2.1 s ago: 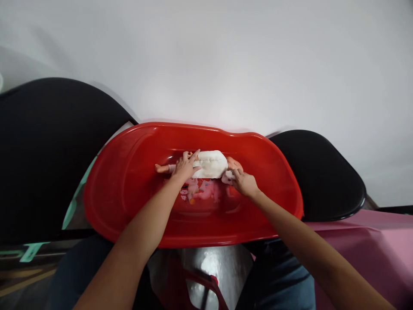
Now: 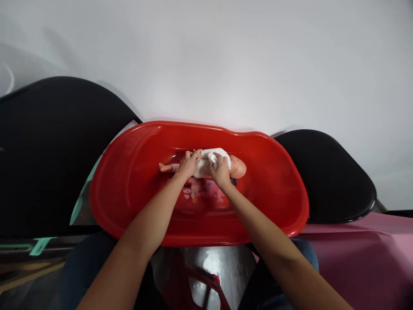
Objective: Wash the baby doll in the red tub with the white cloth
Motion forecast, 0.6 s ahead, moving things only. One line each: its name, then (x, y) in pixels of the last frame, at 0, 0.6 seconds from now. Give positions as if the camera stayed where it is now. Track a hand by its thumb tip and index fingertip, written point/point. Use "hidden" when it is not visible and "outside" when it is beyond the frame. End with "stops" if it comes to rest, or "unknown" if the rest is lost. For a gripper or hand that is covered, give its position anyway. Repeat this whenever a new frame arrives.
white cloth with yellow print: (213, 159) (225, 159)
right hand: (213, 165)/(213, 154) (226, 164)/(227, 153)

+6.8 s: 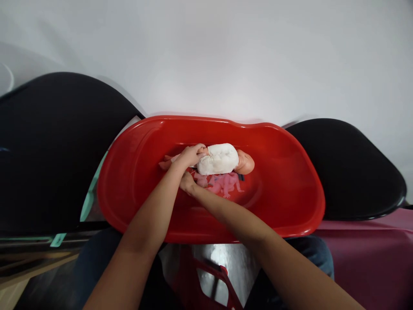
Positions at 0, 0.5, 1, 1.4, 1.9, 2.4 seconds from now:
white cloth with yellow print: hidden hidden (194, 178) (222, 154) (227, 155) (210, 159)

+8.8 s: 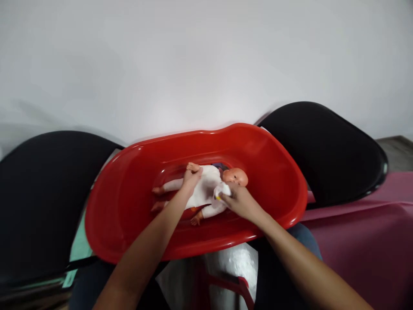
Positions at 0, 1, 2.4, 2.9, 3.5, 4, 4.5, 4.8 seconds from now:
white cloth with yellow print: (222, 191) (198, 169) (195, 162) (196, 164) (197, 164) (193, 166) (184, 164) (193, 162)
left hand: (202, 167)/(198, 166) (200, 161)/(199, 160) (198, 164)/(195, 155) (194, 165)/(191, 154) (195, 159)/(196, 152) (189, 158)/(192, 159) (179, 160)/(180, 156) (197, 163)/(195, 155)
right hand: (222, 194)/(220, 194) (208, 170)/(204, 161) (203, 169)/(198, 165) (202, 172)/(196, 165) (199, 164)/(200, 165) (198, 166)/(196, 165) (200, 163)/(198, 159) (201, 164)/(199, 161)

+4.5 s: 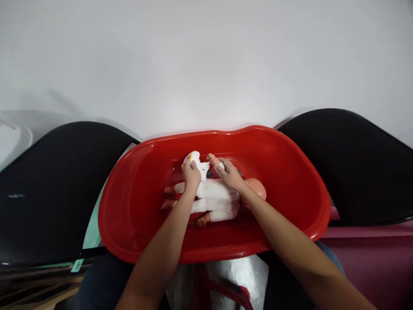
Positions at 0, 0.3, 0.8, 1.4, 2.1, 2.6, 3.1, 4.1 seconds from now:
white cloth with yellow print: (197, 164) (207, 163) (205, 162) (205, 167) (209, 168) (206, 168) (210, 165) (208, 168)
left hand: (193, 160)/(193, 156) (211, 164)/(209, 157) (209, 162)/(204, 157) (206, 161)/(206, 159) (212, 166)/(215, 161) (205, 161)/(208, 162) (213, 163)/(210, 156) (209, 166)/(212, 161)
right hand: (215, 165)/(213, 160) (215, 166)/(213, 162) (214, 169)/(210, 163) (212, 176)/(208, 168) (213, 176)/(211, 170) (213, 176)/(210, 168) stops

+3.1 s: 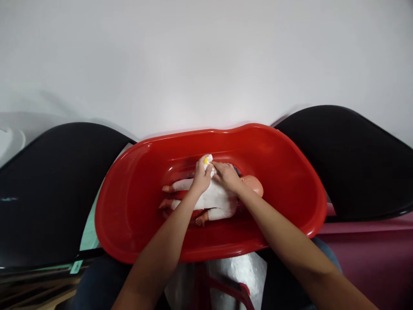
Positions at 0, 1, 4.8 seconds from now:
baby doll with white body: (214, 194) (214, 194) (206, 187)
white cloth with yellow print: (207, 164) (206, 167) (197, 171)
left hand: (210, 162)/(207, 155) (207, 165)/(209, 160) (188, 157)/(192, 156)
right hand: (212, 173)/(209, 163) (212, 174)/(208, 165) (216, 189)/(216, 184)

